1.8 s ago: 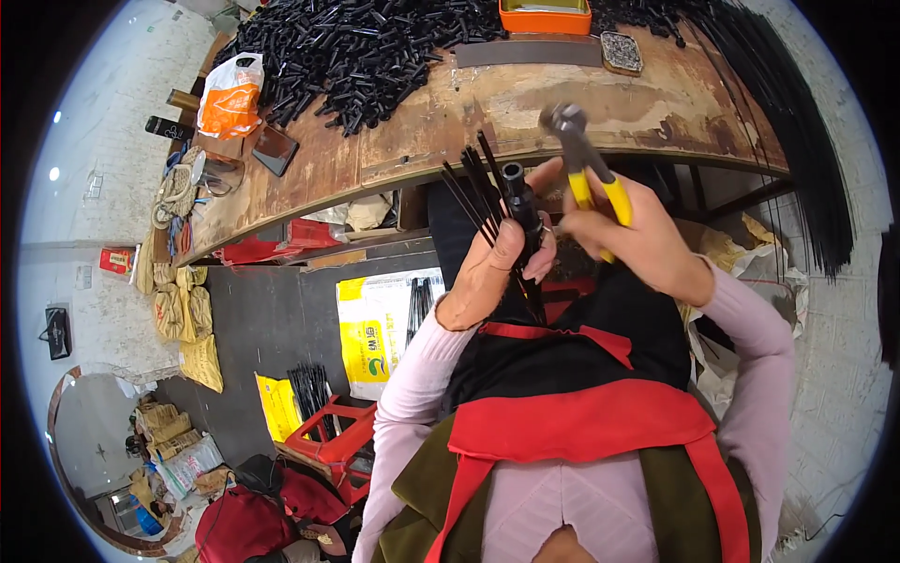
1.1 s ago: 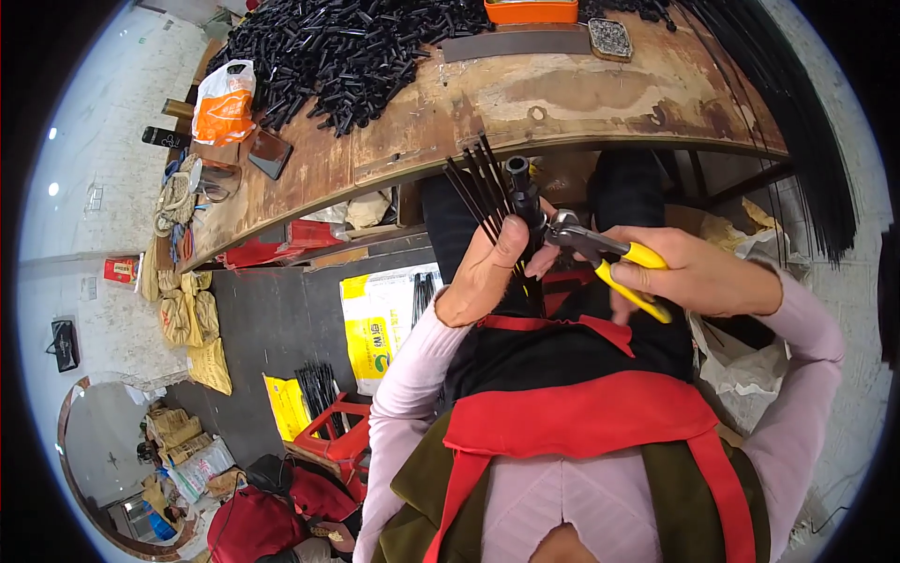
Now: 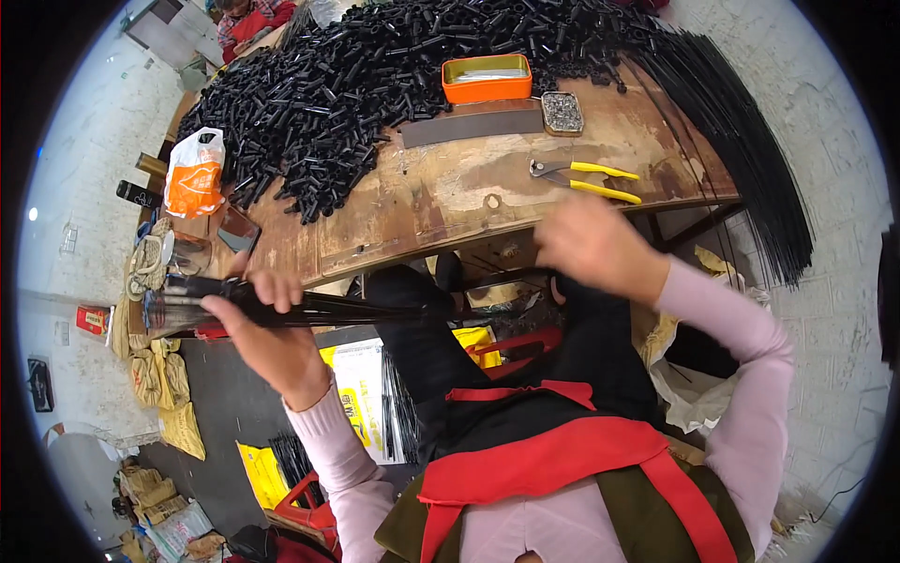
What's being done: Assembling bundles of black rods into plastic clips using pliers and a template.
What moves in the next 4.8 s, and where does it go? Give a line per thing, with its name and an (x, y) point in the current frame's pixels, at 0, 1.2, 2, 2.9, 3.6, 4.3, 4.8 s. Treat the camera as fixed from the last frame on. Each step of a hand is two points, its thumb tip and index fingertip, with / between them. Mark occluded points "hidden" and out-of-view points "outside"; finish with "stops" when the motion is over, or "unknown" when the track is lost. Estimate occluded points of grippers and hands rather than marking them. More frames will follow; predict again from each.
black rod bundle with plastic sleeve: (330, 307) (529, 336) (521, 351) (527, 278) (534, 296) (537, 319) (545, 340)
round black plastic cap: hidden hidden hidden hidden hidden (590, 141) (603, 254)
left hand: (218, 291)/(263, 255) (523, 316)/(519, 297) (511, 321)/(519, 315) (525, 255)/(515, 250) (546, 276)/(525, 267) (549, 291)/(537, 271) (592, 306)/(600, 267)
right hand: (554, 278)/(552, 254) (529, 314)/(536, 295) (541, 337)/(552, 304) (592, 98)/(587, 94) (597, 118)/(591, 109) (602, 148)/(594, 130) (620, 258)/(604, 242)

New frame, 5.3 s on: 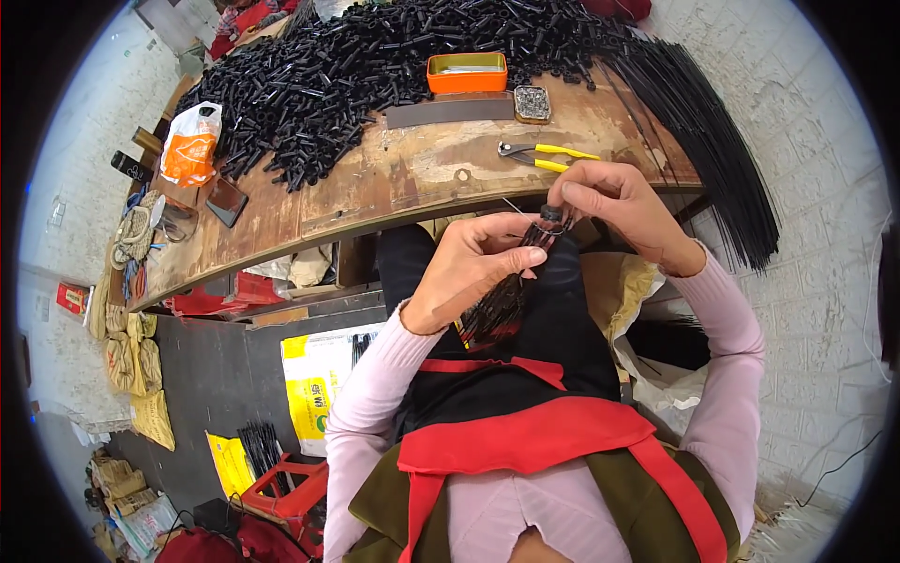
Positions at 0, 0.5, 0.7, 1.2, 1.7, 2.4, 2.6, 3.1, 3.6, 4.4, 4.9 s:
black rod bundle with plastic sleeve: (503, 293) (501, 292) (497, 292) (501, 287) (504, 284) (517, 288) (515, 287) (435, 259) (410, 263) (414, 268) (421, 268)
round black plastic cap: (551, 214) (550, 212) (547, 213) (545, 208) (543, 210) (564, 229) (560, 227) (383, 210) (362, 197) (378, 195) (379, 198)
left hand: (543, 256)/(549, 226) (542, 256)/(551, 230) (540, 256)/(549, 231) (536, 249)/(540, 222) (537, 240)/(539, 220) (541, 242)/(549, 239) (542, 241)/(548, 240) (412, 228)/(367, 194) (390, 219)/(356, 190) (381, 211)/(375, 171) (399, 208)/(387, 173)
right hand: (564, 198)/(555, 205) (565, 213)/(557, 204) (563, 213)/(555, 206) (554, 205)/(549, 200) (554, 214)/(550, 201) (572, 252)/(578, 227) (565, 245)/(570, 217) (439, 268)/(433, 259) (409, 272)/(417, 271) (422, 267)/(421, 263) (433, 266)/(434, 265)

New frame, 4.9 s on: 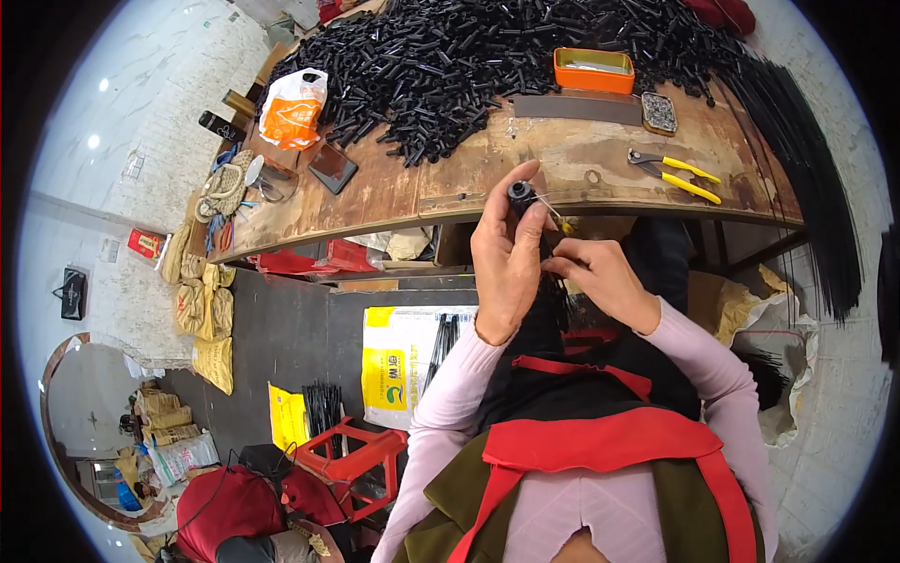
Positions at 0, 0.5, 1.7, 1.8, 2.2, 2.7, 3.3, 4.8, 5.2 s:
yellow-handled pliers: (668, 170) (663, 169) (628, 267) (623, 273) (654, 347) (655, 337) (656, 262) (655, 121) (644, 114)
black rod bundle with plastic sleeve: (548, 267) (570, 254) (566, 315) (564, 318) (579, 339) (589, 321) (581, 297) (577, 247) (589, 252)
round black plastic cap: (520, 191) (554, 205) (555, 265) (554, 267) (577, 324) (588, 300) (576, 254) (569, 219) (587, 223)
left hand: (541, 206)/(530, 167) (579, 214)/(580, 218) (587, 279)/(588, 236) (588, 281)/(589, 240) (604, 346)/(616, 296) (616, 328)/(628, 285) (609, 276)/(612, 241) (586, 224)/(594, 203) (602, 226)/(610, 216)
right hand: (557, 266)/(556, 265) (670, 186)/(674, 158) (652, 270)/(613, 226) (653, 269)/(615, 225) (654, 395)/(640, 347) (663, 380)/(655, 347) (672, 291)/(674, 243) (676, 134)/(669, 121) (664, 121)/(661, 117)

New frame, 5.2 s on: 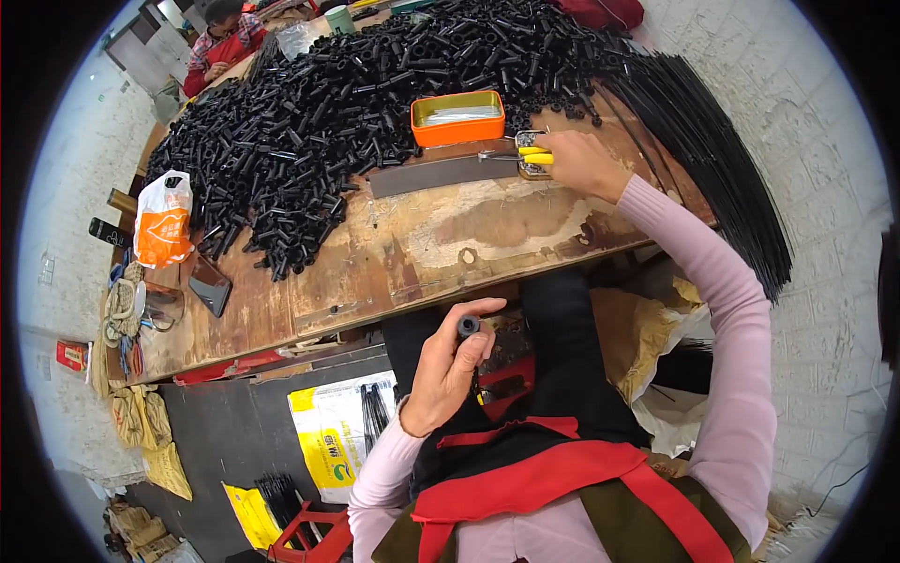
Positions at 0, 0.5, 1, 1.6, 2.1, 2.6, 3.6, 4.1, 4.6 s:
yellow-handled pliers: (523, 156) (557, 113) (567, 255) (595, 319) (587, 328) (544, 322) (557, 410) (564, 358) (616, 211)
black rod bundle with plastic sleeve: (475, 359) (461, 427) (475, 415) (517, 408) (508, 411) (478, 408) (481, 417) (477, 383) (300, 432)
round black plastic cap: (468, 327) (452, 393) (472, 372) (517, 361) (506, 364) (472, 350) (485, 379) (477, 349) hidden
left hand: (483, 334)/(495, 305) (458, 416)/(481, 343) (470, 388)/(488, 333) (512, 376)/(535, 321) (502, 380)/(523, 322) (455, 360)/(491, 304) (472, 389)/(503, 378) (436, 349)/(473, 325) (202, 351)/(242, 330)
right hand: (547, 157)/(544, 152) (540, 137)/(542, 139) (537, 286)/(522, 283) (543, 355)/(531, 346) (529, 362)/(521, 352) (534, 353)/(538, 346) (562, 424)/(555, 431) (565, 378)/(556, 367) (620, 210)/(629, 191)

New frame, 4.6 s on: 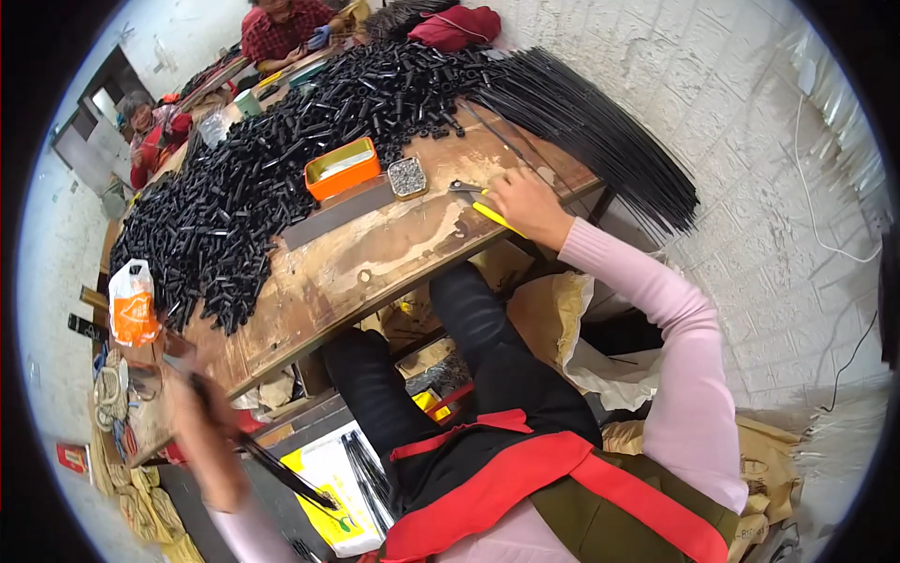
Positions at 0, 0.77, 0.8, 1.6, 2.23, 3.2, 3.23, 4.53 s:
black rod bundle with plastic sleeve: (250, 443) (356, 494) (353, 501) hidden hidden hidden hidden hidden
bundle of long black rods: hidden hidden hidden (541, 67) (351, 109) (284, 325) (285, 326) (290, 322)
left hand: (168, 379)/(195, 365) (325, 461)/(313, 457) (321, 465)/(311, 460) (334, 426)/(330, 408) (366, 192)/(385, 182) (288, 355)/(329, 322) (290, 356)/(329, 323) (326, 346)/(333, 315)
right hand: (490, 202)/(494, 183) (581, 133)/(584, 121) (578, 132)/(580, 119) (537, 65)/(550, 72) (320, 36)/(314, 68) (271, 241)/(282, 270) (282, 241)/(296, 269) (518, 73)/(516, 71)

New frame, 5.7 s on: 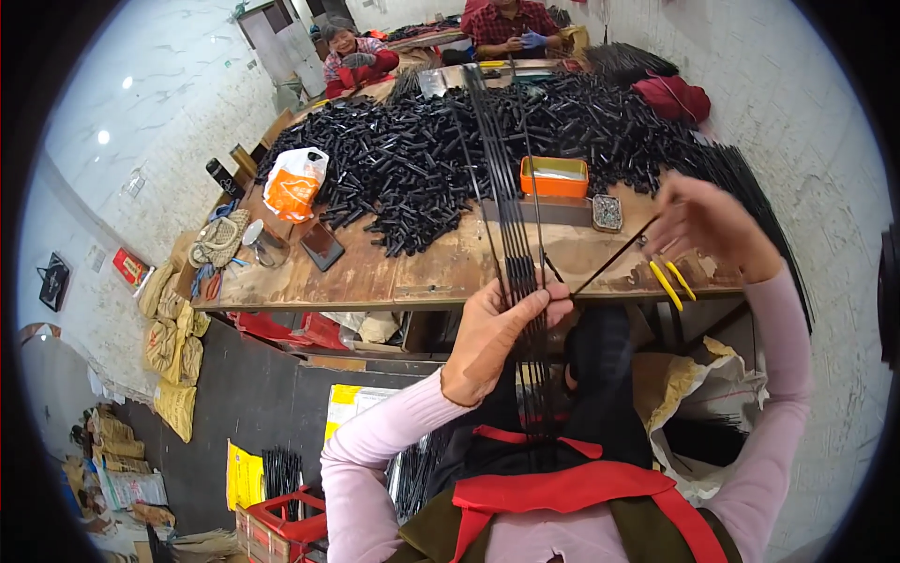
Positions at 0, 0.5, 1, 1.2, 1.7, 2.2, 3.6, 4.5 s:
bundle of long black rods: (517, 260) (535, 251) (538, 254) (544, 246) (532, 249) (541, 240) (530, 234) (521, 256)
gray rectangular box: hidden hidden hidden hidden hidden (333, 383) (333, 383) (371, 235)
left hand: (541, 292)/(548, 281) (532, 282)/(555, 278) (521, 243)/(558, 244) (531, 227)/(562, 230) (510, 189)/(535, 203) (528, 263)/(537, 242) (558, 283)/(571, 258) (573, 277)/(583, 251)
right hand: (674, 176)/(663, 209) (686, 179)/(697, 156) (539, 162)/(504, 181) (526, 175)/(504, 177) (521, 314)/(510, 309) (527, 305)/(519, 294) (550, 195)/(538, 188) (435, 266)/(405, 246)

